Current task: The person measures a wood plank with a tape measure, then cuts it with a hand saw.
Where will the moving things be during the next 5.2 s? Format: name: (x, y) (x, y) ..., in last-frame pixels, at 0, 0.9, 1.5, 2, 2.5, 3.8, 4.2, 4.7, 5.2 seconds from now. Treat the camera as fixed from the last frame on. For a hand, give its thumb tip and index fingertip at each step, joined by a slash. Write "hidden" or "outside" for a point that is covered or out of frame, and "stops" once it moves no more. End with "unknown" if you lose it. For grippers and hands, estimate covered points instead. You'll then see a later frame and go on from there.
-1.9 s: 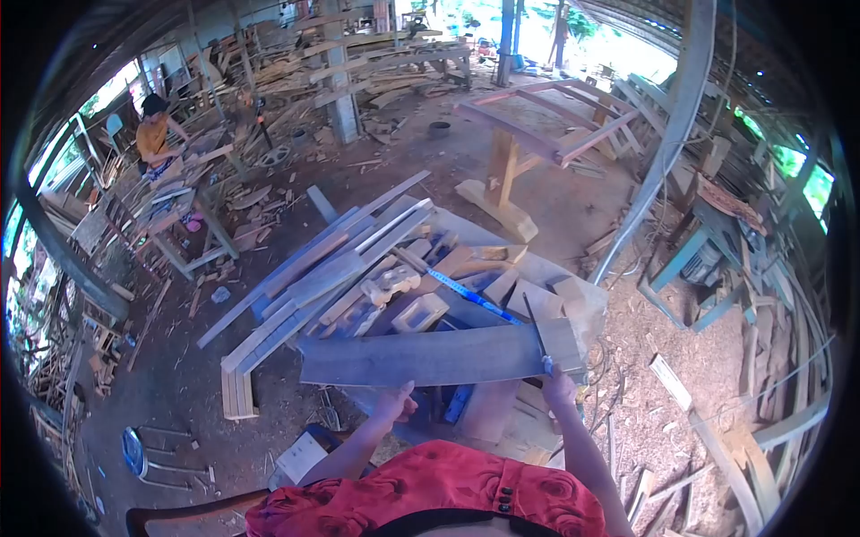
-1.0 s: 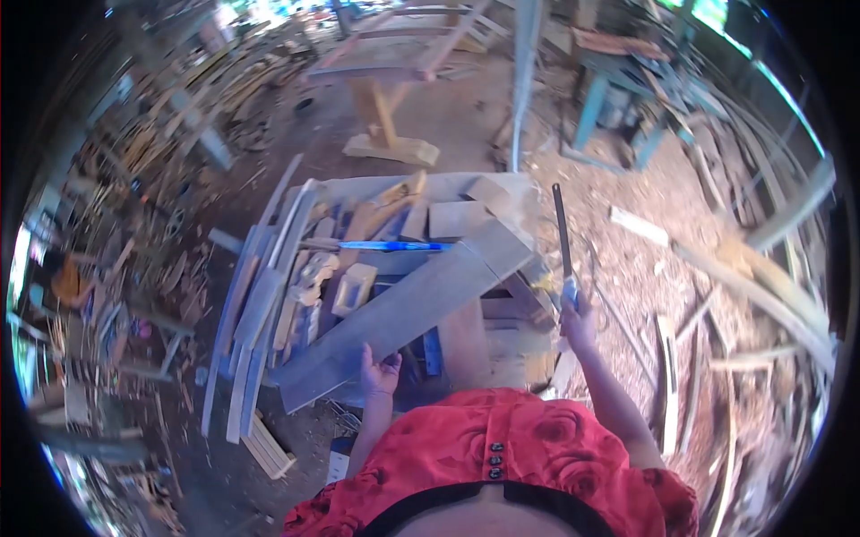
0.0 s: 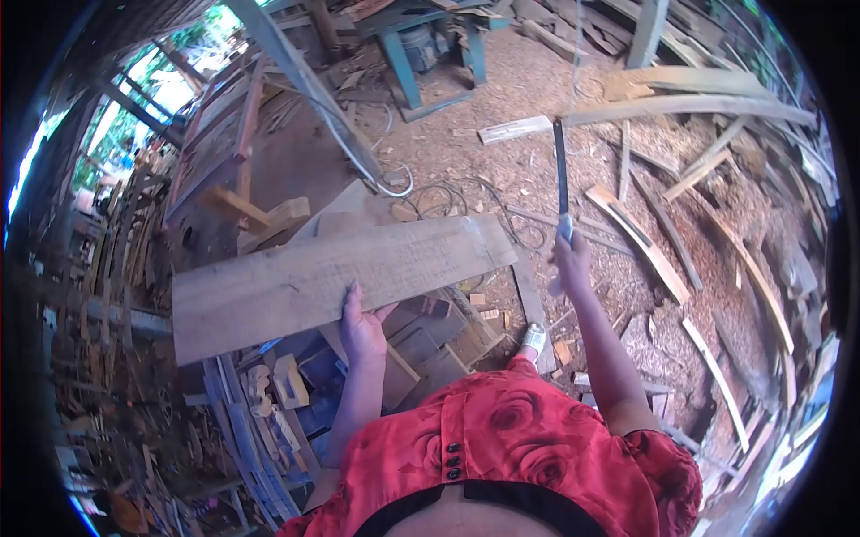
long wide wood plank: (343, 279) (376, 260) (310, 332) (313, 385) (315, 397) (328, 378) stops
narrow hand saw: (563, 199) (540, 256) (537, 252) (479, 265) (466, 270) (379, 321) (387, 323) (387, 329) (375, 322)
left hand: (353, 286)/(354, 271) (380, 265)/(383, 259) (271, 366)/(283, 352) (287, 422)/(294, 407) (297, 424)/(308, 407) (347, 317)/(335, 314) stops
right hand: (559, 235)/(556, 239) (535, 287)/(536, 287) (536, 278)/(535, 284) (486, 295)/(491, 301) (481, 300)/(485, 307) (412, 348)/(419, 341) (416, 344)/(422, 337) (418, 347)/(420, 342) (406, 340)/(408, 334)

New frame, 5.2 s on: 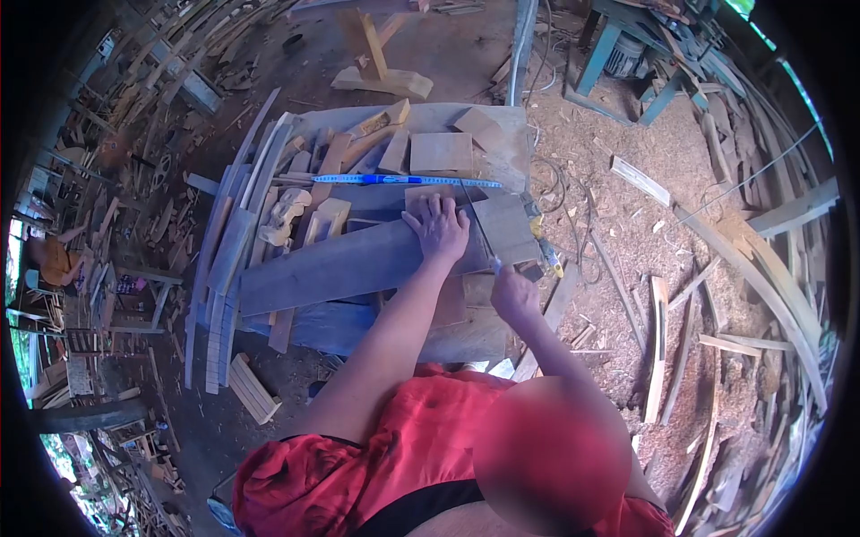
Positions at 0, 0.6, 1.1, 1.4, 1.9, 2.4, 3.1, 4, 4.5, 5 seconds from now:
narrow hand saw: (485, 242) (496, 268) (479, 231) (480, 229) (481, 233) (482, 234) (493, 263) (481, 235) stops
right hand: (502, 280)/(506, 276) (510, 304)/(515, 302) (496, 270)/(500, 267) (496, 269)/(501, 266) (496, 271)/(502, 269) (496, 273)/(504, 267) (505, 303)/(510, 299) (495, 274)/(501, 271) stops

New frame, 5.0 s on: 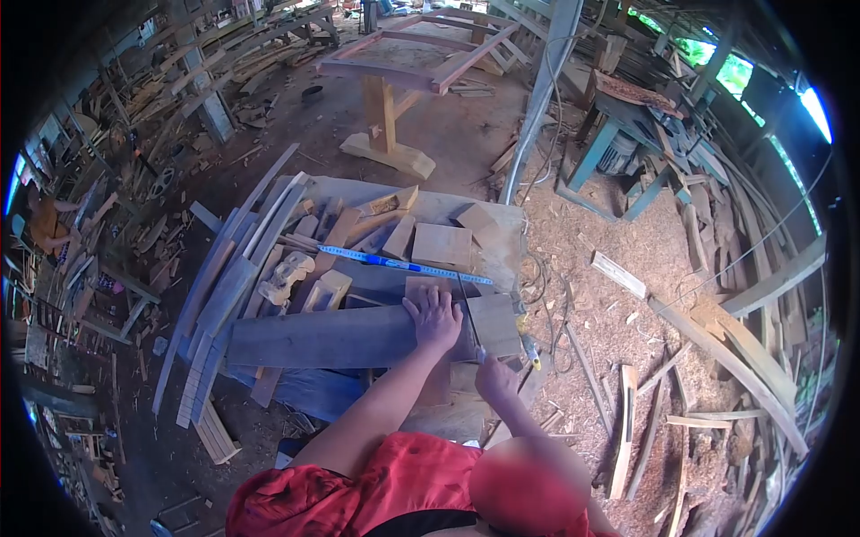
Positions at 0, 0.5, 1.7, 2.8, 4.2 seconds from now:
long wide wood plank: (374, 337) (375, 337) (373, 334) (391, 333) (379, 336)
narrow hand saw: (474, 332) (475, 334) (481, 363) (475, 336) (478, 345)
left hand: (456, 307)/(446, 296) (456, 307)/(445, 296) (456, 306)/(445, 295) (481, 337)/(493, 323) (446, 304)/(438, 292)
right hand: (482, 367)/(487, 366) (483, 372)/(488, 368) (488, 400)/(492, 402) (486, 369)/(489, 367) (483, 378)/(489, 378)

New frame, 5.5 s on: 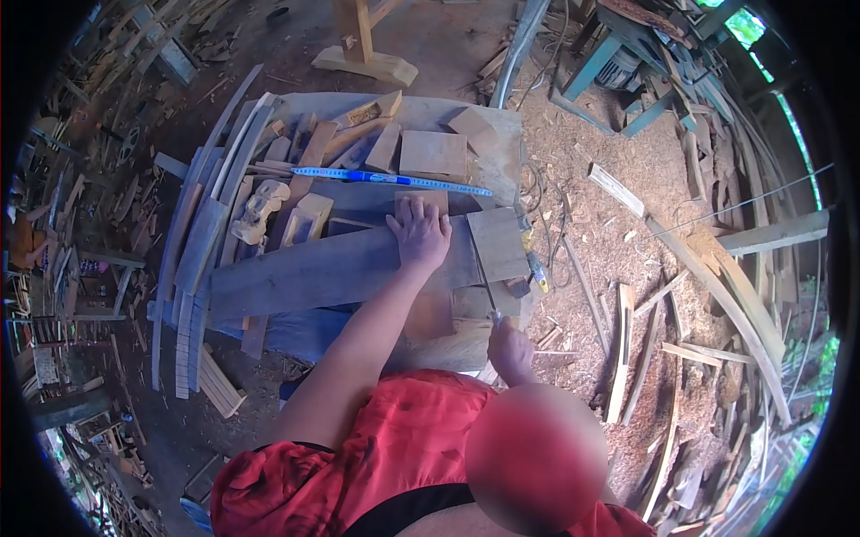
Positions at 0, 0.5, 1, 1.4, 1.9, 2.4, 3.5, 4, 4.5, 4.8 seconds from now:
narrow hand saw: (486, 286) (482, 280) (478, 254) (479, 259) (476, 249) (478, 254) (487, 284) (481, 263) (479, 256) (486, 277)
right hand: (497, 328)/(503, 327) (489, 320)/(494, 319) (487, 288)/(493, 290) (488, 292)/(495, 297) (487, 287)/(492, 287) (487, 293)/(493, 293) (495, 328)/(500, 328) (492, 306)/(499, 306) (488, 295)/(493, 294) (493, 315)/(498, 315)

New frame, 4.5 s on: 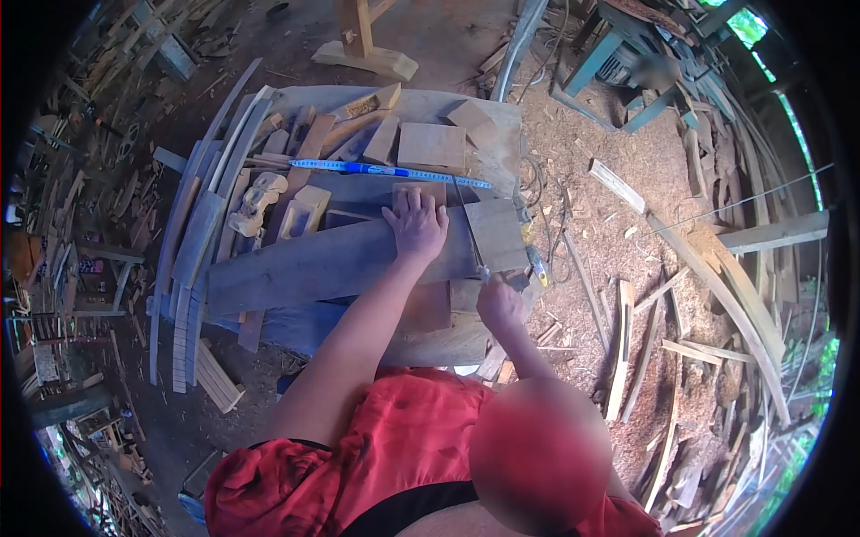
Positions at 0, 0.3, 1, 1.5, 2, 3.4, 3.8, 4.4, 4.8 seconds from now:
narrow hand saw: (477, 248) (484, 270) (480, 264) (484, 280) (483, 278) (483, 279) (484, 281) (475, 247) (480, 268)
right hand: (486, 287)/(491, 287) (491, 308)/(496, 308) (489, 307)/(494, 305) (491, 322)/(496, 322) (491, 316)/(496, 317) (489, 320)/(495, 321) (492, 323)/(497, 324) (484, 292)/(489, 289) (487, 307)/(492, 307)

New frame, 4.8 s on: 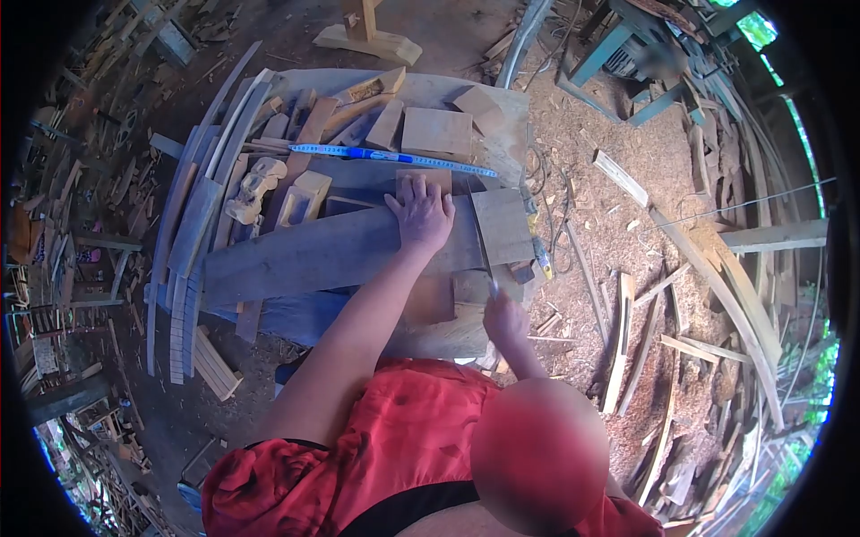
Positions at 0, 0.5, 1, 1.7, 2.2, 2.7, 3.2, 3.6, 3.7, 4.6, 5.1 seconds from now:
narrow hand saw: (485, 259) (481, 241) (484, 245) (490, 267) (485, 249) (481, 239) (482, 240) (481, 236) (485, 253) (487, 262) (493, 278)
right hand: (492, 300)/(497, 300) (488, 280)/(494, 280) (489, 287)/(494, 286) (496, 309)/(502, 307) (491, 289)/(498, 286) (488, 286)/(494, 283) (489, 283)/(495, 282) (489, 282)/(495, 281) (492, 293)/(495, 291) (494, 304)/(500, 302) (498, 315)/(504, 311)

